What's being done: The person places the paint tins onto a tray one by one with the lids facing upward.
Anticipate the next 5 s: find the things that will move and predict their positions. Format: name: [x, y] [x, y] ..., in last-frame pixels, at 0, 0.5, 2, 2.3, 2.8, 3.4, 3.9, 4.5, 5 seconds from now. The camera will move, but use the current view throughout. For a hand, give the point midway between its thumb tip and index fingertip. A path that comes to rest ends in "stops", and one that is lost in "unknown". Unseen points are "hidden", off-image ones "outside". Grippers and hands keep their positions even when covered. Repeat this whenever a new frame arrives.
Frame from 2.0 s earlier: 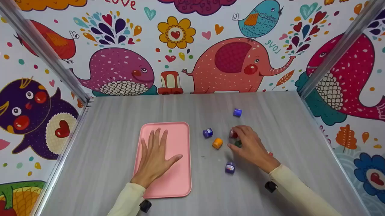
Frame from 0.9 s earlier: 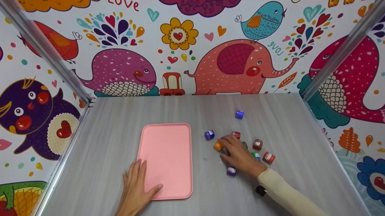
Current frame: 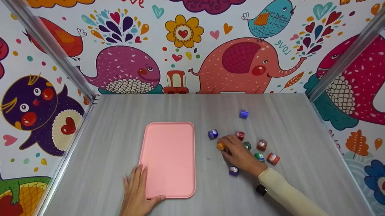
yellow-orange paint tin: [221, 146] [221, 146] [209, 148] [202, 150] [191, 155] [182, 159] [172, 165] [160, 169] [155, 173]
right hand: [219, 149] [219, 149] [206, 152] [199, 155] [188, 159] [179, 164] [170, 170] [158, 175] [153, 179]

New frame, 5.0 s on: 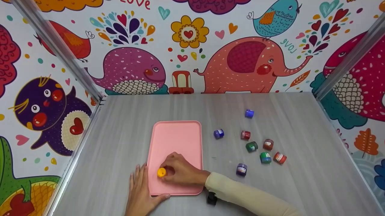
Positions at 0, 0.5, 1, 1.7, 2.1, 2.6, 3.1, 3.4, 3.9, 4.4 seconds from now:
dark blue paint tin: [219, 134] [219, 134] [219, 134] [219, 134] [218, 133] [219, 134] [219, 133] [219, 134] [212, 136] [203, 141]
right hand: [160, 178] [168, 174] [184, 159] [205, 137] [211, 136] [215, 137] [216, 137] [215, 137] [210, 140] [199, 146]

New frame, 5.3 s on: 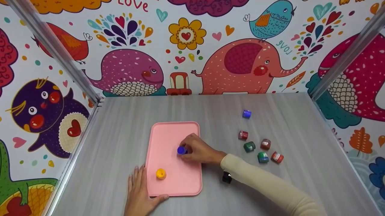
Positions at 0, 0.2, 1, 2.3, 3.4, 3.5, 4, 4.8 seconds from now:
dark blue paint tin: [182, 151] [176, 153] [167, 158] stops
right hand: [180, 155] [175, 157] [166, 162] [200, 158] [231, 170] [233, 170] [237, 170] [235, 175]

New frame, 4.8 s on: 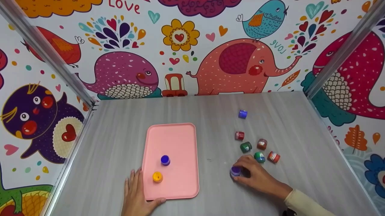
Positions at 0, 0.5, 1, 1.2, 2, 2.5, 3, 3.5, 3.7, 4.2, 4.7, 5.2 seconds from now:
purple paint tin: [235, 172] [233, 171] [223, 168] [218, 167] [203, 162] [193, 163] [184, 166] [177, 169] [175, 170] [172, 171] stops
right hand: [232, 176] [230, 175] [220, 173] [216, 172] [201, 168] [191, 167] [182, 172] [174, 175] [173, 175] [170, 176] [177, 170] [194, 162]

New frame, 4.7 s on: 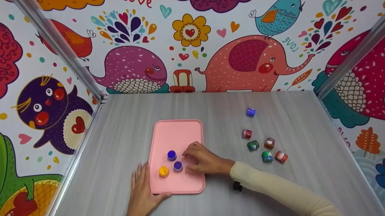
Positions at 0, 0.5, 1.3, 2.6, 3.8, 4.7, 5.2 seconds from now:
dark green paint tin: [253, 145] [253, 145] hidden [254, 145] [252, 144] [238, 145] [226, 147]
right hand: [184, 166] [200, 159] [230, 149] [252, 149] [249, 149] [236, 148] [223, 150]

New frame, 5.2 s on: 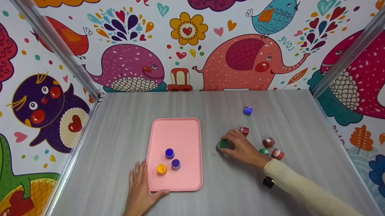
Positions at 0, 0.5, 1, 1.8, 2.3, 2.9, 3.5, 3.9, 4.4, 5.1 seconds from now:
dark green paint tin: [223, 145] [210, 146] [203, 148] [190, 151] [184, 152] [181, 154] stops
right hand: [220, 147] [208, 150] [200, 152] [188, 156] [182, 156] [187, 153] [218, 141] [239, 134] stops

